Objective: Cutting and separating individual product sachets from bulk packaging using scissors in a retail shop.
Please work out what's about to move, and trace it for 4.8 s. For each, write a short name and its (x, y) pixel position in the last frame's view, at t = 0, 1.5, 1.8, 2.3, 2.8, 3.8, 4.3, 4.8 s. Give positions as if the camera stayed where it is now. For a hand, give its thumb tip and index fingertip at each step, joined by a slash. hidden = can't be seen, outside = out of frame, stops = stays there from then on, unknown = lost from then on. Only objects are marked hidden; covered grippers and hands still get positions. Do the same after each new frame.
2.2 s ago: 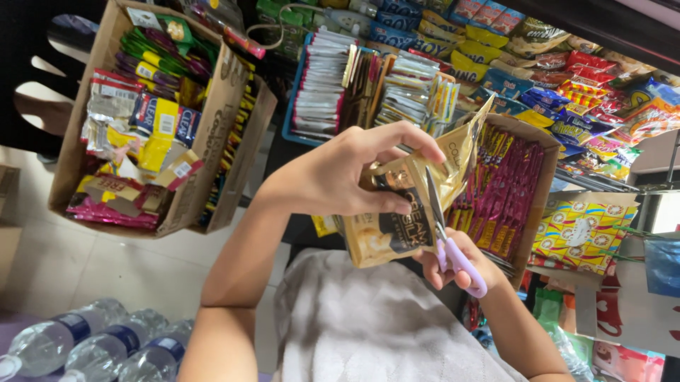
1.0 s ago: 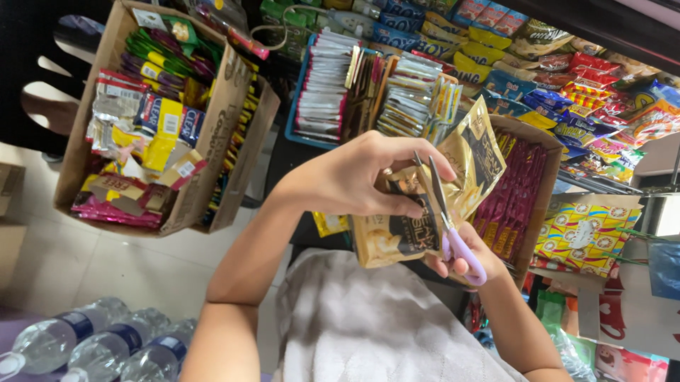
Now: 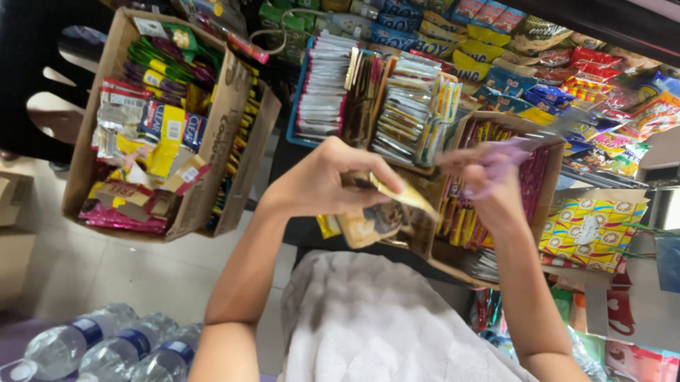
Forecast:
purple-handled scissors: (510, 154) (378, 126) (379, 128) (461, 137) (573, 148) (559, 192) (535, 212) (501, 209)
gold Cream Silk sachet strip: (372, 218) (341, 163) (388, 187) (435, 181) (492, 154) (505, 95) (506, 129) (474, 123)
left hand: (386, 196)/(396, 181) (333, 139)/(331, 121) (397, 166)/(397, 155) (429, 162)/(447, 148) (499, 132)/(500, 124) (490, 87)/(491, 54) (489, 135)/(522, 13) (452, 138)/(498, 24)
right hand: (466, 163)/(467, 162) (372, 157)/(374, 154) (377, 191)/(379, 156) (423, 182)/(432, 177) (513, 166)/(522, 158) (582, 240)/(543, 229) (565, 262)/(534, 243) (524, 262)/(502, 243)

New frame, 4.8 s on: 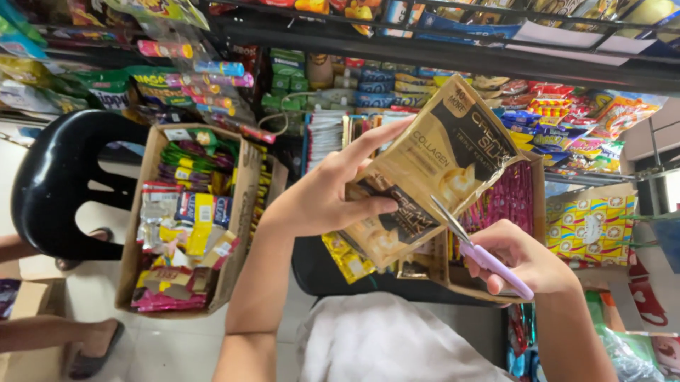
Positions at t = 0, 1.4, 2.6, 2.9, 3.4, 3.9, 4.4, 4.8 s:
purple-handled scissors: (470, 246) (429, 257) (415, 253) (413, 250) (414, 251) (422, 265) (435, 269) (427, 265)
gold Cream Silk sachet strip: (409, 196) (361, 217) (354, 225) (357, 235) (358, 240) (370, 259) (388, 268) (380, 265)
left hand: (397, 210)/(404, 127) (356, 224)/(381, 157) (361, 219)/(385, 169) (366, 231)/(394, 184) (371, 238)/(403, 192) (385, 247)/(417, 206) (409, 251)/(432, 235) (402, 255)/(427, 237)
right hand: (497, 292)/(482, 274) (438, 303)/(448, 291) (414, 286)/(431, 285) (422, 288)/(419, 282) (419, 288)/(433, 284) (426, 304)/(441, 298) (439, 308)/(445, 299) (431, 300)/(439, 297)

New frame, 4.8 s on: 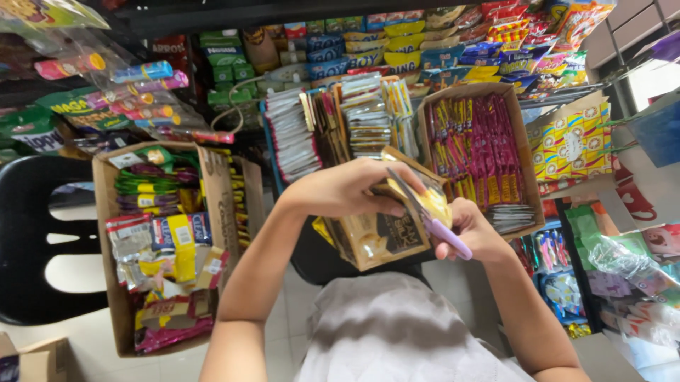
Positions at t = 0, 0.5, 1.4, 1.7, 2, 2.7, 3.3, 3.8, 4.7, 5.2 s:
purple-handled scissors: (429, 219) (440, 156) (316, 120) (345, 153) (384, 126) (417, 202) (429, 223) (420, 228) (413, 235) (399, 238)
gold Cream Silk sachet strip: (382, 233) (379, 239) (266, 204) (305, 182) (341, 166) (330, 152) (340, 172) (348, 185) (346, 200) (334, 206)
single gold Cream Silk sachet: (427, 199) (407, 224) hidden hidden hidden hidden hidden hidden hidden hidden
left hand: (402, 217)/(424, 191) (392, 227)/(407, 217) (245, 195)/(248, 189) (290, 176)/(290, 178) (342, 198)/(286, 139) (340, 186)/(317, 105) (351, 202)/(344, 104) (354, 214)/(367, 117) (349, 227)/(368, 135) (335, 234)/(356, 147)
right hand: (443, 253)/(448, 247) (427, 209)/(420, 190) (320, 143)/(326, 139) (341, 178)/(335, 173) (366, 154)/(375, 158) (428, 251)/(426, 233) (473, 274)/(442, 250) (460, 283)/(443, 257) (441, 288)/(446, 260) (417, 276)/(435, 262)

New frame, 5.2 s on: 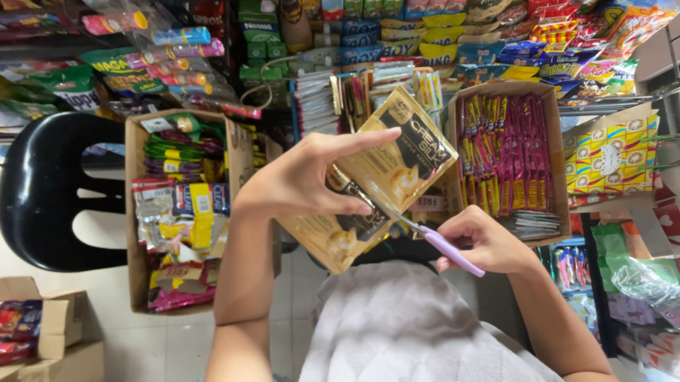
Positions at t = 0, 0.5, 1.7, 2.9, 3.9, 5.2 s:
purple-handled scissors: (421, 229) (421, 232) (437, 237) (434, 236) (434, 239) (413, 209)
gold Cream Silk sachet strip: (367, 186) (374, 187) (394, 189) (395, 193) (392, 213) (360, 237)
left hand: (363, 215)/(397, 128) (379, 207)/(406, 130) (395, 220)/(429, 133) (395, 221)/(431, 137) (404, 228)/(442, 152) (398, 224)/(429, 163)
right hand: (435, 269)/(455, 259) (443, 272)/(446, 262) (468, 280)/(450, 266) (445, 273)/(457, 268) (443, 275)/(455, 268) (426, 239)/(406, 200)

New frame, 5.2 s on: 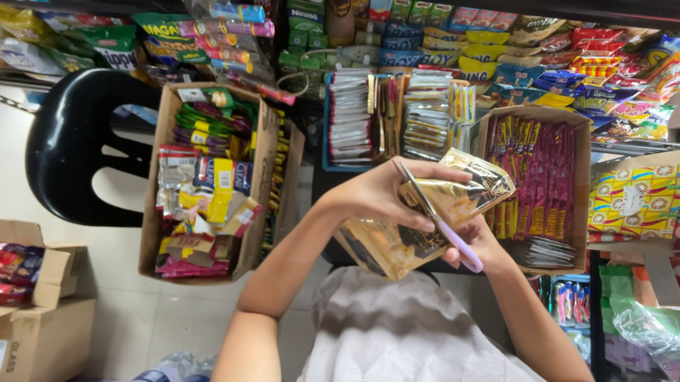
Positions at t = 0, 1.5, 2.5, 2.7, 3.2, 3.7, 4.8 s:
purple-handled scissors: (438, 222) (391, 111) (525, 128) (528, 145) (486, 214) (484, 221) (485, 225)
gold Cream Silk sachet strip: (388, 239) (339, 229) (444, 174) (438, 138) (444, 134) (452, 152) (458, 159)
single gold Cream Silk sachet: (467, 188) (378, 140) hidden hidden hidden hidden hidden
left hand: (429, 232)/(470, 178) (345, 214)/(344, 183) (433, 186)/(420, 121) (423, 157)/(430, 120) (427, 169)/(444, 90) (437, 186)/(472, 112) (440, 194)/(483, 122)
right hand: (447, 253)/(431, 213) (391, 133)/(400, 130) (499, 154)/(495, 149) (508, 182)/(474, 169) (520, 264)/(490, 247) (521, 274)/(497, 253) (499, 267)/(510, 260)

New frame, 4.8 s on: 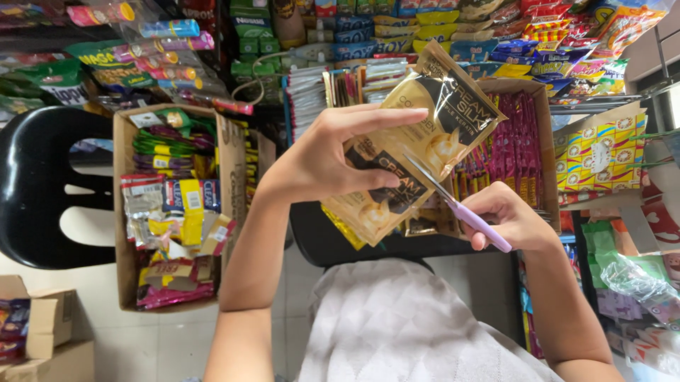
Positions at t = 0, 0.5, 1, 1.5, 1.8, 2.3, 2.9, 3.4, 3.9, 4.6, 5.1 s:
purple-handled scissors: (455, 206) (452, 210) (449, 210) (450, 215) (449, 215) (446, 217) (447, 214) (441, 211) (533, 118) (356, 110) (363, 135)
gold Cream Silk sachet strip: (407, 151) (420, 165) (416, 170) (399, 210) (396, 210) (394, 211) (403, 221) (399, 220) (369, 217) (297, 192) (335, 167)
single gold Cream Silk sachet: hidden hidden hidden hidden hidden hidden hidden (473, 160) (416, 163) (347, 133) hidden
left hand: (397, 188)/(424, 110) (409, 198)/(446, 127) (408, 201)/(443, 129) (411, 213)/(454, 144) (410, 214)/(455, 151) (409, 210)/(450, 145) (419, 221)/(459, 166) (416, 221)/(455, 166) (384, 204)/(409, 160) (289, 180)/(280, 179) (324, 166)/(324, 160)
right hand: (473, 247)/(484, 236) (485, 256)/(467, 242) (466, 257)/(469, 243) (472, 259)/(459, 246) (478, 255)/(461, 244) (468, 257)/(458, 247) (457, 249)/(446, 232) (453, 245)/(454, 239) (475, 157)/(481, 143) (361, 123)/(368, 118) (364, 150)/(362, 149)

